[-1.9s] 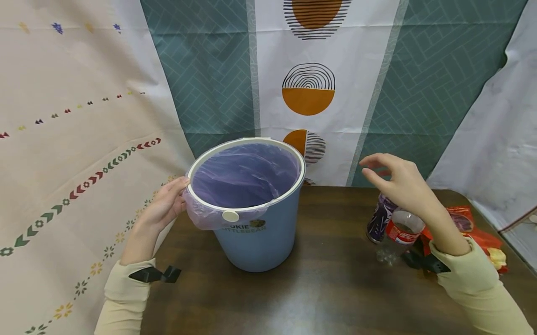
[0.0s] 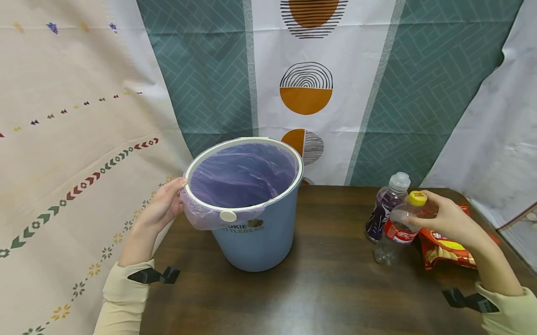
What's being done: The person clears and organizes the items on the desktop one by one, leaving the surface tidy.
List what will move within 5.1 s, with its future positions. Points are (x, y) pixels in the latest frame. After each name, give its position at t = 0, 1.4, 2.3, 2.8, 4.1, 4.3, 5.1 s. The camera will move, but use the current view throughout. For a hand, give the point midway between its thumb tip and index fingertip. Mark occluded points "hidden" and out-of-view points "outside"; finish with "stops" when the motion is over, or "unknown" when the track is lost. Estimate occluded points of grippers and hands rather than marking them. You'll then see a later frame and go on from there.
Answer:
clear cola bottle with red label and yellow cap: (399, 230) (392, 224) (386, 209) (382, 199) (381, 144) (375, 137) (309, 150)
right hand: (406, 209) (396, 206) (394, 190) (397, 180) (409, 127) (405, 122) (329, 138)

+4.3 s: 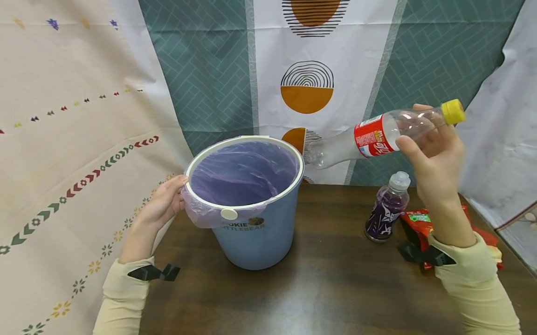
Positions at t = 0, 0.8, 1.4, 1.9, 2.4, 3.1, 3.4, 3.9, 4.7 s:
clear cola bottle with red label and yellow cap: (377, 136) (310, 148) (259, 188) stops
right hand: (407, 122) (331, 136) (323, 156) unknown

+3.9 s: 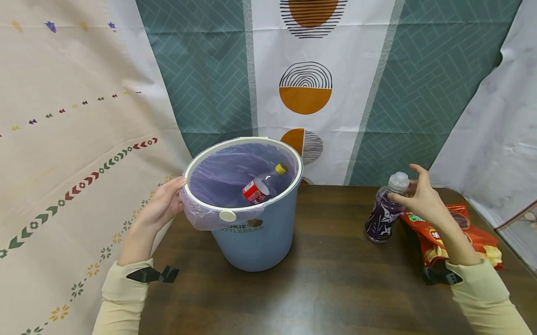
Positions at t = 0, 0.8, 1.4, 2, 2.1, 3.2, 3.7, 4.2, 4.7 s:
purple drink bottle with white cap: (385, 210) (386, 210) (383, 199) (381, 187) (381, 185) (373, 162) (366, 148) (350, 129) (283, 172)
right hand: (400, 179) (389, 193) (389, 184) (390, 175) (390, 172) (389, 154) (383, 140) (369, 118) (302, 157)

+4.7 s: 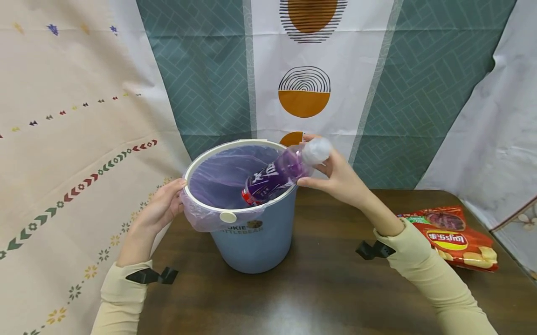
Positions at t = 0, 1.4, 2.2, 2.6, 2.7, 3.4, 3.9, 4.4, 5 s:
purple drink bottle with white cap: (283, 173) (261, 196) stops
red Lay's chip bag: (449, 239) (449, 239) (449, 239) (449, 239) (449, 239) (451, 240) (451, 238) (445, 227) (427, 205)
right hand: (302, 158) (377, 185) (401, 205) (414, 219) (415, 220) (420, 235) (422, 230) (417, 220) (405, 206)

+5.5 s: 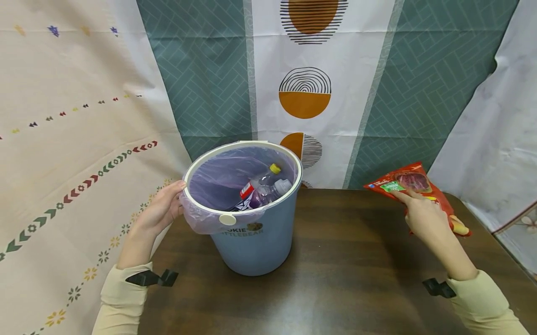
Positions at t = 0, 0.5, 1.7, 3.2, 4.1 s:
red Lay's chip bag: (420, 196) (411, 188) (387, 174) (358, 142) hidden
right hand: (398, 201) (392, 198) (371, 193) (353, 168) unknown

